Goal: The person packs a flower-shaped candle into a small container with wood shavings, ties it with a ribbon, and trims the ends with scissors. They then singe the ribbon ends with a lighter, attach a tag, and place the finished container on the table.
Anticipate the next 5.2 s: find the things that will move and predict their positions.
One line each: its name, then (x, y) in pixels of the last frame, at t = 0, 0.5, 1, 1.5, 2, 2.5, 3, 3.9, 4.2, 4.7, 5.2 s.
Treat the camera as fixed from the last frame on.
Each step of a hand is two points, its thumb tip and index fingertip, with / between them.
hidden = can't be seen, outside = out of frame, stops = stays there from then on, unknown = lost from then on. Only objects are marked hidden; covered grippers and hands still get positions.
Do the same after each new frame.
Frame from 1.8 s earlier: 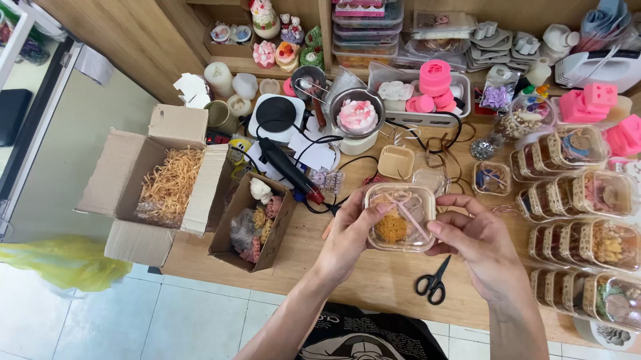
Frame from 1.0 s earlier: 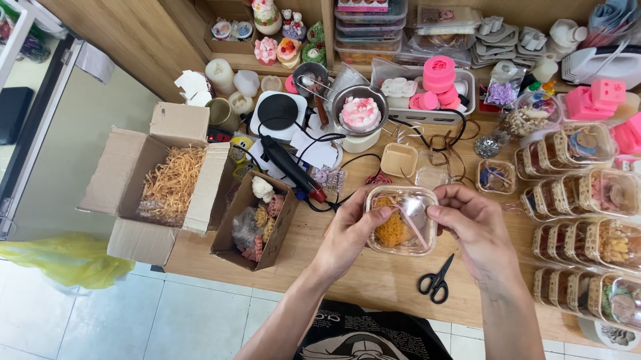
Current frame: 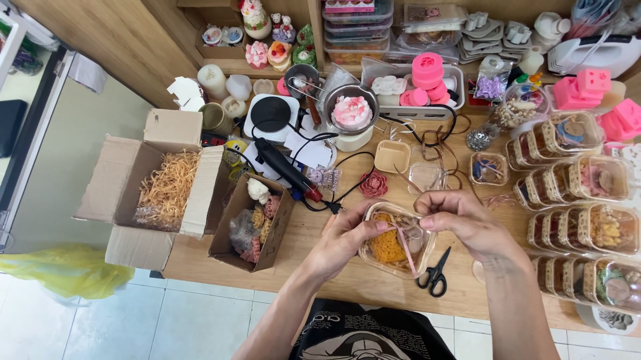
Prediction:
clear-lidded container with orange candle: (397, 240) (401, 240) (451, 286) (535, 307) (506, 252) (490, 211) (496, 207) stops
small tan square container: (392, 156) (392, 156) (392, 156) (392, 156) (392, 156) (392, 156) (392, 156) (392, 156) (402, 161) (415, 151) (316, 219)
pink ribbon bow: (499, 201) (499, 201) (499, 201) (483, 208) (467, 215) (481, 216) (481, 216) hidden hidden hidden hidden
small clear round cup of tags: hidden (499, 236) (499, 236) (473, 236) (452, 237) (434, 238) (429, 231) stops
red lighter: hidden (433, 217) (433, 217) (433, 217) (428, 211) (412, 215) stops
left hand: (382, 225)/(391, 207) (396, 230)/(396, 198) (438, 256)/(448, 257) (526, 261)/(529, 217) (460, 254)/(453, 223) (449, 264)/(444, 240) (413, 265)/(409, 250) (363, 267)/(356, 255) (355, 247)/(350, 236) (366, 224)/(364, 212) (279, 220)/(312, 202)
right hand: (422, 224)/(422, 222) (437, 260)/(458, 199) (450, 318)/(504, 271) (548, 326)/(609, 295) (522, 257)/(556, 244) (486, 215)/(543, 210) (491, 278)/(514, 254) (398, 177)/(395, 176) (408, 178)/(400, 172) (419, 176)/(420, 169) (363, 234)/(355, 224)

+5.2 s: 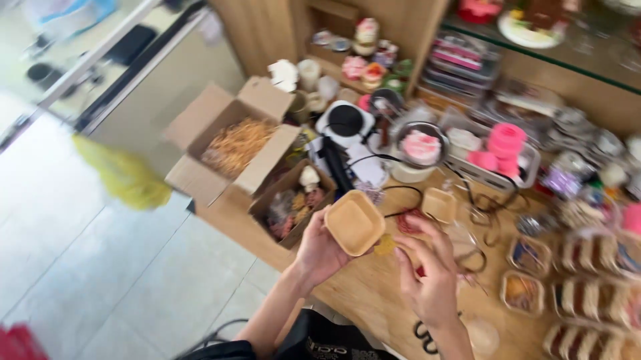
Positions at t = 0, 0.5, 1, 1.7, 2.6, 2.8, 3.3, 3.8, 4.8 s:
small tan square container: (355, 223) (215, 191) (195, 150) (202, 137) (225, 131) (215, 127) (231, 134) (246, 143) (252, 127)
handful of wood shavings: hidden hidden hidden (249, 106) (251, 133) (280, 132) (277, 103) (278, 96) (230, 75)
left hand: (328, 206)/(362, 204) (188, 189)/(215, 173) (169, 142)/(194, 136) (176, 120)/(197, 121) (202, 111)/(224, 113) (192, 107)/(215, 110) (216, 108)/(232, 128) (231, 114)/(246, 122) (227, 101)/(257, 109)
right hand: (398, 251)/(396, 238) (338, 202)/(341, 192) (265, 157)/(271, 155) (248, 102)/(247, 100) (242, 131)/(246, 130) (275, 124)/(282, 127) (281, 88)/(274, 81) (286, 79)/(279, 75) (237, 50)/(239, 61)

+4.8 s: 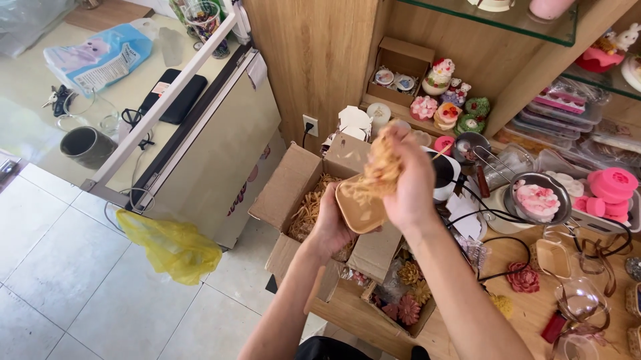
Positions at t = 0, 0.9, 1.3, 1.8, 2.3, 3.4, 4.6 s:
small tan square container: (362, 204) (365, 219) (369, 225) (369, 236) (362, 236) (380, 254) (394, 255)
handful of wood shavings: (382, 165) (365, 220) (371, 226) (371, 237) (362, 240) (381, 258) (394, 258)
left hand: (339, 182)/(371, 184) (339, 195)/(367, 197) (365, 220)/(369, 210) (362, 237)/(366, 217) (357, 239)/(361, 218) (380, 253)/(382, 229) (384, 247)/(390, 233)
right hand: (393, 136)/(395, 149) (378, 213)/(395, 158) (388, 217)/(395, 180) (413, 231)/(411, 216) (392, 244)/(354, 210) (393, 262)/(378, 244) (401, 253)/(404, 214)

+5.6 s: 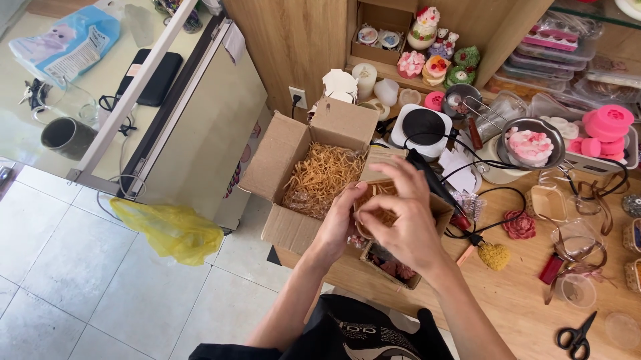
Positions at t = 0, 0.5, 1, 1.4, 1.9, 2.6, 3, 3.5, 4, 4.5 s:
small tan square container: (378, 208) (385, 213) (357, 213) (362, 220) (399, 235) (406, 232) (408, 231) (436, 243) (498, 251) (547, 262)
handful of wood shavings: (379, 208) (385, 214) (357, 214) (362, 221) (398, 236) (402, 239) (405, 238) (431, 249) (493, 257) (545, 269)
pale yellow daisy candle: (400, 231) (400, 231) (400, 231) (400, 231) (419, 206) (419, 221) (409, 233) (433, 246) (484, 251) (528, 262)
left hand: (358, 187)/(372, 188) (377, 205)/(382, 192) (345, 205)/(355, 195) (344, 202)/(356, 199) (377, 202)/(397, 210) (382, 199)/(396, 208) (384, 197)/(404, 211) (416, 207)/(438, 224) (479, 219)/(495, 229) (525, 234)/(534, 237)
right hand: (359, 222)/(364, 220) (398, 220)/(396, 206) (418, 247)/(429, 243) (402, 252)/(411, 246) (440, 201)/(430, 198) (443, 217)/(442, 209) (426, 225)/(430, 216) (476, 271)/(466, 239) (626, 290)/(636, 272) outside

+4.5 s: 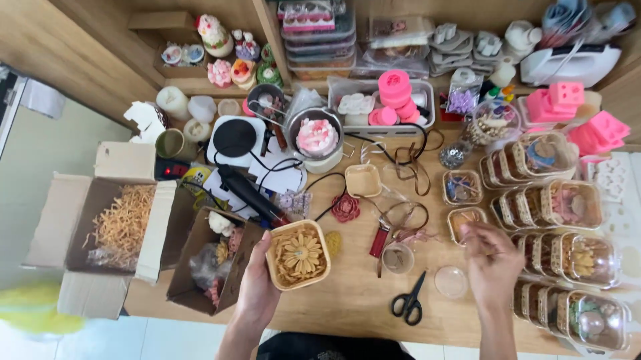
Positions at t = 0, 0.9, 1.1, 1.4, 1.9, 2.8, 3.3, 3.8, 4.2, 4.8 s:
small tan square container: (297, 255) (306, 252) (298, 262) (301, 264) (306, 265) (276, 231) (280, 234) (284, 249) (288, 252) (309, 252)
handful of wood shavings: (295, 262) (305, 259) (297, 268) (298, 272) (302, 274) (266, 234) (273, 241) (275, 258) (281, 259) (306, 259)
pale yellow daisy candle: (301, 254) (308, 253) (302, 261) (305, 263) (310, 264) (282, 239) (285, 243) (284, 252) (288, 254) (310, 256)
pink ribbon bow: (419, 235) (419, 235) (419, 235) (423, 238) (447, 238) (258, 228) (237, 247) (239, 243) (264, 242) (268, 260)
left hand: (264, 236)/(290, 231) (271, 234)/(296, 233) (264, 242)/(292, 241) (266, 244)/(292, 242) (275, 238)/(299, 237) (255, 231)/(272, 209) (255, 222)/(277, 206) (257, 223)/(283, 209) (264, 226)/(286, 215) (288, 231)/(300, 226)
right hand: (468, 232)/(466, 229) (433, 216)/(429, 206) (424, 241)/(421, 237) (425, 239)/(426, 237) (451, 239)/(445, 239) (285, 229)/(288, 229) (292, 235)/(289, 223) (291, 232)/(286, 223) (313, 245)/(308, 232) (317, 247)/(318, 238)

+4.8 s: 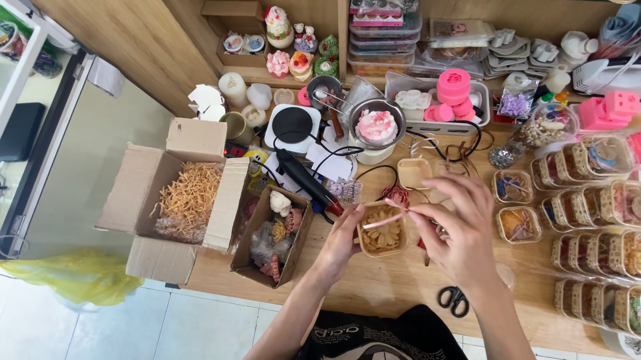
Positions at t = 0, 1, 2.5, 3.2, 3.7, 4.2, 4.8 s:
small tan square container: (382, 229) (382, 263) stops
handful of wood shavings: (381, 234) (382, 266) stops
pale yellow daisy candle: (383, 232) (383, 263) stops
pink ribbon bow: (397, 213) (425, 218) (426, 224) (424, 213) (426, 212) (427, 216) (423, 204)
black scissors: (454, 298) (454, 298) (454, 298) (454, 298) (454, 298) (474, 298) (481, 317)
left hand: (359, 209)/(363, 207) (408, 216)/(413, 211) (413, 221)/(414, 218) (407, 210)/(414, 212) (409, 220)/(419, 220) (420, 230)/(423, 222) (428, 216)/(424, 208)
right hand: (412, 216)/(416, 207) (443, 229)/(465, 210) (452, 214)/(450, 202) (446, 223)/(438, 217) (445, 289)/(462, 305) (463, 301)/(479, 315) (471, 328)/(462, 315)

